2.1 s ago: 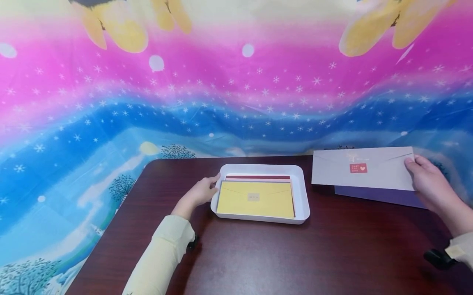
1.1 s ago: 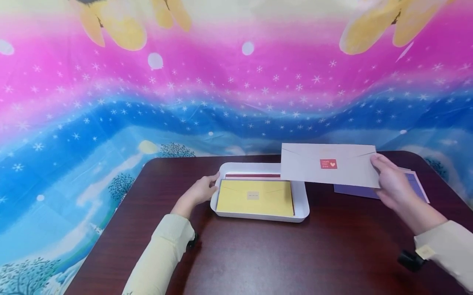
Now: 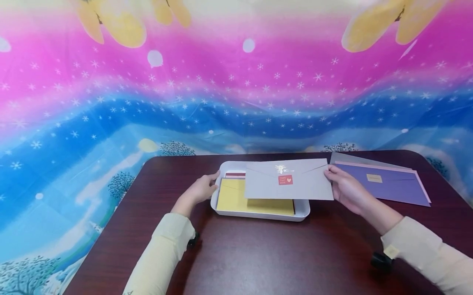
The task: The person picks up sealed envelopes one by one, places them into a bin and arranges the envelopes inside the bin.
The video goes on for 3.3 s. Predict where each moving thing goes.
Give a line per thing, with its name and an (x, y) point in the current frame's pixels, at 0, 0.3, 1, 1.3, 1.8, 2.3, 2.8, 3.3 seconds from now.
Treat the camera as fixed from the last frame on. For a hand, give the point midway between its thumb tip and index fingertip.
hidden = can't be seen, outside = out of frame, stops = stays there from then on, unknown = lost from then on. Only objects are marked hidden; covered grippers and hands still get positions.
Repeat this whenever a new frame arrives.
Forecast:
beige envelope with red heart sticker: (287, 180) (279, 183) (265, 189) (264, 189) (259, 192) (256, 197) stops
right hand: (324, 170) (313, 174) (300, 179) (302, 177) (300, 179) (300, 176) (305, 172) (331, 162)

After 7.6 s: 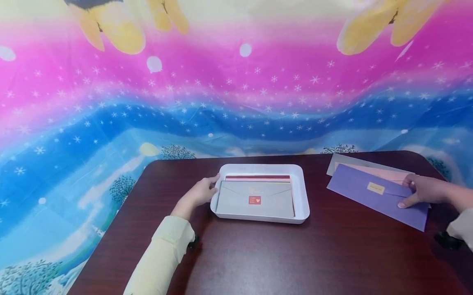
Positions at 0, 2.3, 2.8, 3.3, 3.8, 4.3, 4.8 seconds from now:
purple envelope with gold sticker: hidden hidden hidden (282, 176) (266, 185) (260, 191) (260, 191)

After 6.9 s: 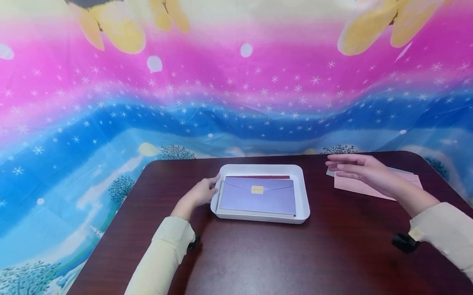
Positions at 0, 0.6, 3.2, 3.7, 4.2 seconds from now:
pink envelope with gold sticker: (373, 188) (373, 188) hidden hidden (354, 198)
right hand: (335, 163) (365, 168) unknown

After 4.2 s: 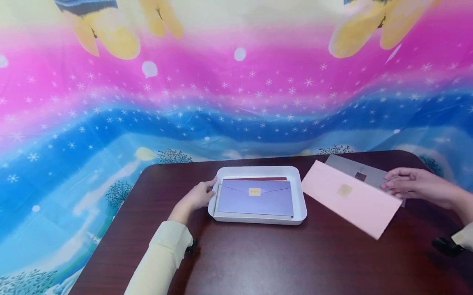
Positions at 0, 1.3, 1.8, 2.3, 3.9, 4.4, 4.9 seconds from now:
pink envelope with gold sticker: (350, 197) hidden hidden (358, 201) hidden hidden (283, 173)

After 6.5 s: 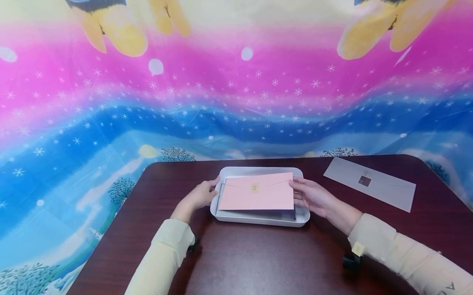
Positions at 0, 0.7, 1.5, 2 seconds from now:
right hand: (292, 181) (298, 179) (300, 171) (316, 165)

